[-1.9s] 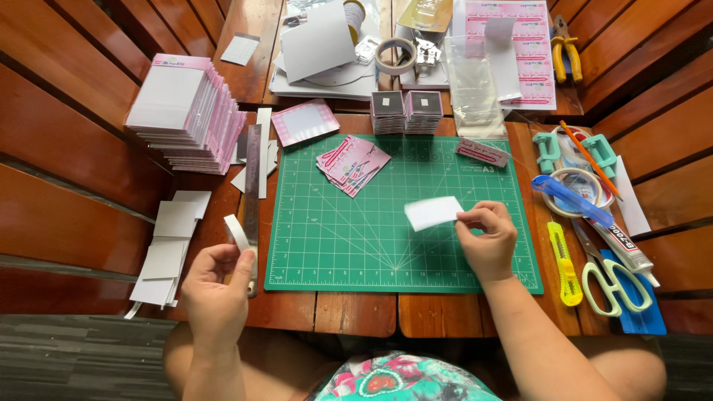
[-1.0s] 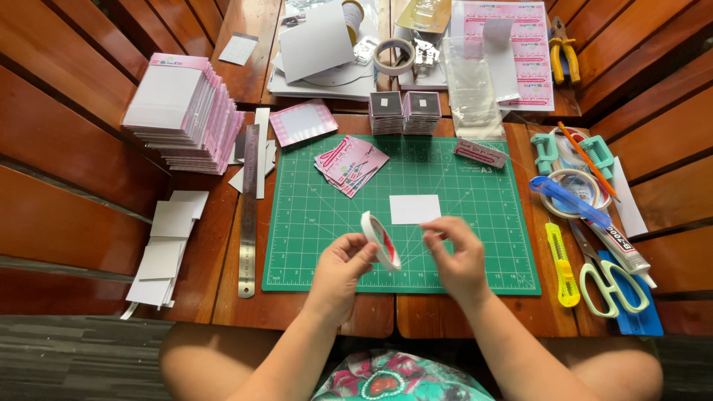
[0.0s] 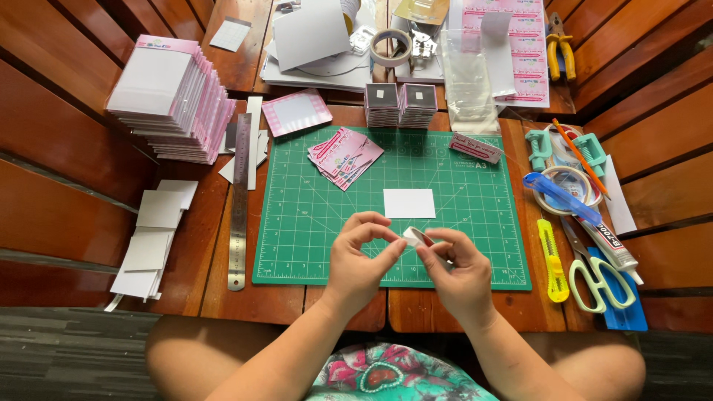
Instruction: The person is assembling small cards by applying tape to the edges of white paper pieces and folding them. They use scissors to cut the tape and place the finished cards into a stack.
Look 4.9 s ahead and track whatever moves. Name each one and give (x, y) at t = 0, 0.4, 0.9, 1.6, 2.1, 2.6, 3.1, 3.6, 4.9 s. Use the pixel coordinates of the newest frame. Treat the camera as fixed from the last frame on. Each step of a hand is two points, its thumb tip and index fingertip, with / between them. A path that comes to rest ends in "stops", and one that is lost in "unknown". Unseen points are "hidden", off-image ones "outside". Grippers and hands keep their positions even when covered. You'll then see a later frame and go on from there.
thin white tape roll: (423, 244) (462, 242) (443, 234) (438, 226) (437, 226) (436, 225) (436, 226) (436, 225) hidden
left hand: (405, 242)/(398, 241) (393, 216)/(389, 214) (382, 211)/(389, 202) (382, 206)/(389, 203) (381, 206)/(389, 204) (383, 208)/(389, 203) (385, 210)/(389, 203) (389, 213)/(389, 203) (391, 212)/(390, 201)
right hand: (416, 249)/(422, 235) (443, 236)/(443, 233) (413, 222)/(415, 221) (408, 212)/(412, 210) (408, 211)/(411, 211) (407, 211)/(412, 211) (406, 210)/(411, 211) (404, 211)/(410, 211) (435, 209)/(445, 211)

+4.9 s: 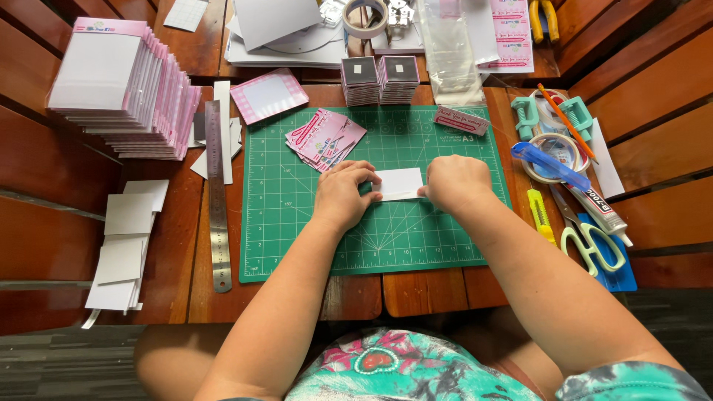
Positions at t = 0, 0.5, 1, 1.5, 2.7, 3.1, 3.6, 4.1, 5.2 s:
small white paper card: (398, 184) (398, 183) (398, 183) (404, 180) (401, 180) (402, 181) (406, 181) (406, 173) (426, 179)
thin white tape roll: hidden hidden hidden hidden hidden (458, 202) hidden hidden (433, 171)
left hand: (379, 197)/(377, 185) (379, 196)/(377, 184) (378, 197)/(377, 184) (407, 191)/(381, 181) (418, 216)/(417, 193) (422, 219)/(419, 200) (425, 213)/(420, 203) (406, 192)/(404, 192) (416, 165)/(412, 176)
right hand: (425, 190)/(435, 191) (423, 188)/(435, 191) (424, 187)/(436, 191) (424, 189)/(434, 187) (425, 186)/(434, 186) (433, 178)/(440, 182) (427, 174)/(421, 167) (412, 186)/(407, 184) (588, 264)/(589, 247)

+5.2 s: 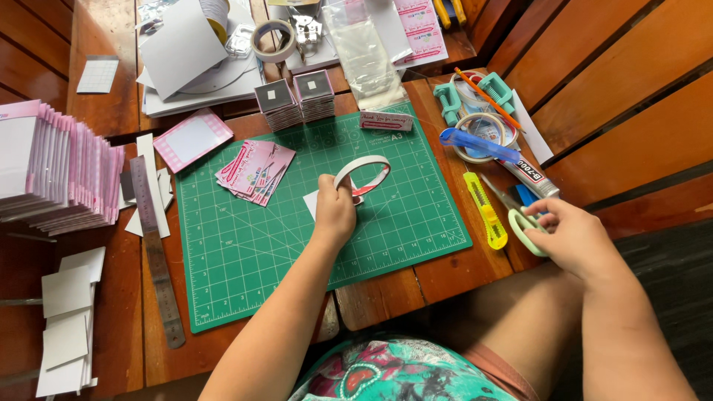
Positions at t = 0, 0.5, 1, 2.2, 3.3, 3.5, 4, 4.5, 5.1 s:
small white paper card: (323, 202) (323, 202) (323, 202) (323, 202) (323, 202) (323, 202) (310, 208) (330, 205) (305, 204)
thin white tape roll: (362, 178) (361, 182) (361, 181) (357, 177) (318, 168) (299, 172) (249, 202) stops
scissors with pale green handles: (518, 215) (426, 246) (398, 244) (393, 229) (369, 239) stops
left hand: (343, 176)/(344, 187) (342, 182)/(342, 191) (345, 180)/(346, 191) (342, 177)/(345, 190) (298, 176)/(317, 187) (278, 183)/(302, 193) (229, 213)/(257, 224) stops
right hand: (528, 235)/(527, 218) (427, 275)/(425, 237) (393, 274)/(399, 235) (390, 255)/(389, 228) (361, 216)/(362, 198) (375, 197)/(368, 194) (330, 220)/(312, 187) (336, 189)/(345, 187) (340, 200)/(337, 211)

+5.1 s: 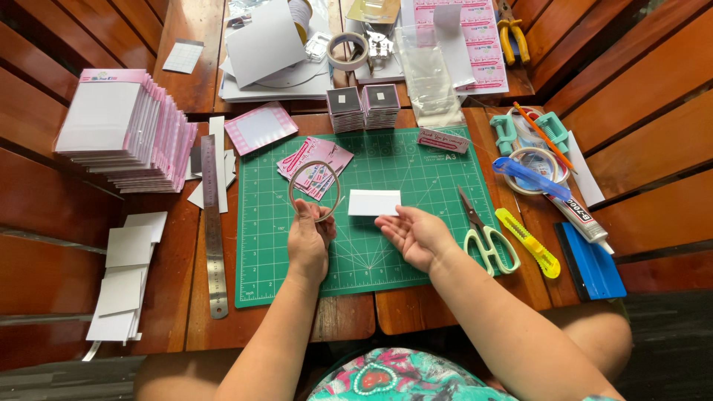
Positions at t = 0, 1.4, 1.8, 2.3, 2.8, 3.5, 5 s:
thin white tape roll: (314, 192) (324, 201) (323, 202) (359, 194) (382, 188) (445, 209) (409, 230)
left hand: (295, 201)/(316, 216) (302, 211)/(327, 225) (301, 211)/(327, 224) (338, 205)/(370, 222) (370, 196)/(367, 194) (350, 205)/(349, 203) (354, 217)/(356, 213)
right hand: (397, 206)/(391, 217) (373, 212)/(405, 191) (369, 202)/(400, 201) (365, 211)/(354, 209) (381, 206)/(374, 199) (429, 208)/(433, 208) (371, 218)/(376, 216)

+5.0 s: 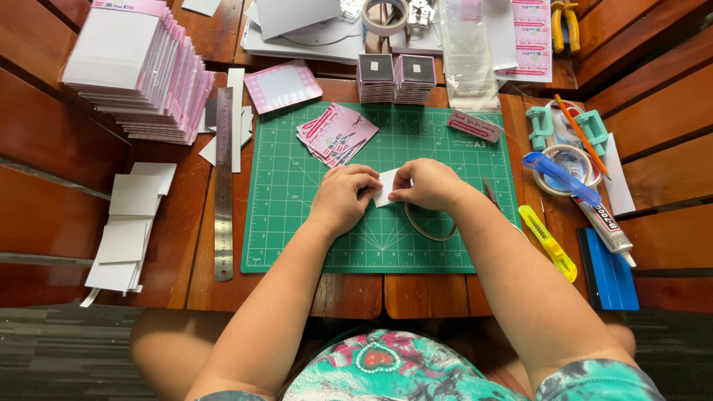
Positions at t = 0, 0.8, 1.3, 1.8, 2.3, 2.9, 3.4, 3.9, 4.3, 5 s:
thin white tape roll: (431, 215) (431, 213) (431, 212) (430, 212) (430, 211) (430, 211) (433, 209) (457, 194) (478, 181) (482, 182)
right hand: (393, 198)/(399, 196) (392, 198)/(398, 197) (391, 198)/(397, 197) (390, 198)/(396, 196) (390, 199)/(397, 197) (390, 199)/(396, 197) (402, 184)/(403, 191) (423, 184)/(429, 185) (420, 185)/(429, 180) (420, 187)/(430, 178)

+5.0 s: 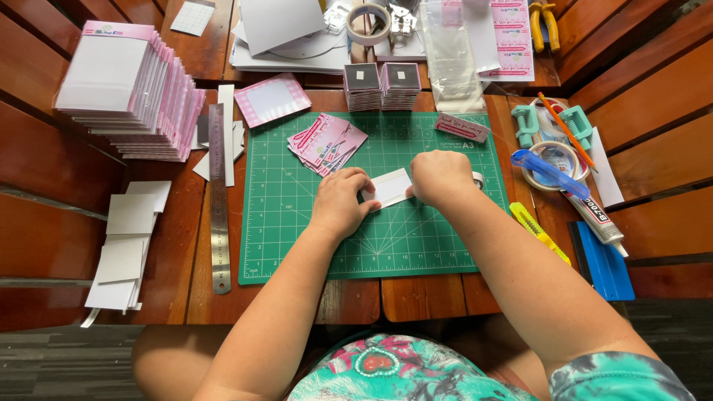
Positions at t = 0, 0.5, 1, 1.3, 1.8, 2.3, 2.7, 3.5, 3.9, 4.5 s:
small white paper card: (389, 188) (391, 184) (391, 186) (386, 188) (384, 188) (384, 189) (383, 190) (368, 185) (396, 183) (396, 183)
thin white tape roll: (470, 183) (473, 184) (473, 184) (472, 183) (471, 181) hidden hidden hidden (418, 167) (417, 167)
scissors with pale green handles: (479, 194) (479, 194) (479, 194) (479, 194) (479, 194) (479, 194) (479, 194) (479, 194) (479, 194) (485, 228)
left hand: (375, 206)/(370, 194) (396, 196)/(374, 189) (391, 203)/(371, 187) (375, 209)/(360, 191) (411, 219)/(404, 193) (419, 222)/(409, 194) (419, 224)/(410, 204) (405, 200)/(406, 183) (417, 192)/(410, 188) (415, 191)/(408, 187)
right hand: (410, 191)/(420, 182) (410, 191)/(422, 179) (408, 192)/(420, 179) (408, 192)/(419, 177) (411, 186)/(424, 175) (418, 175)/(422, 172) (419, 174)/(419, 170) (397, 184)/(401, 175) (508, 225)/(510, 204) (491, 247)/(488, 221)

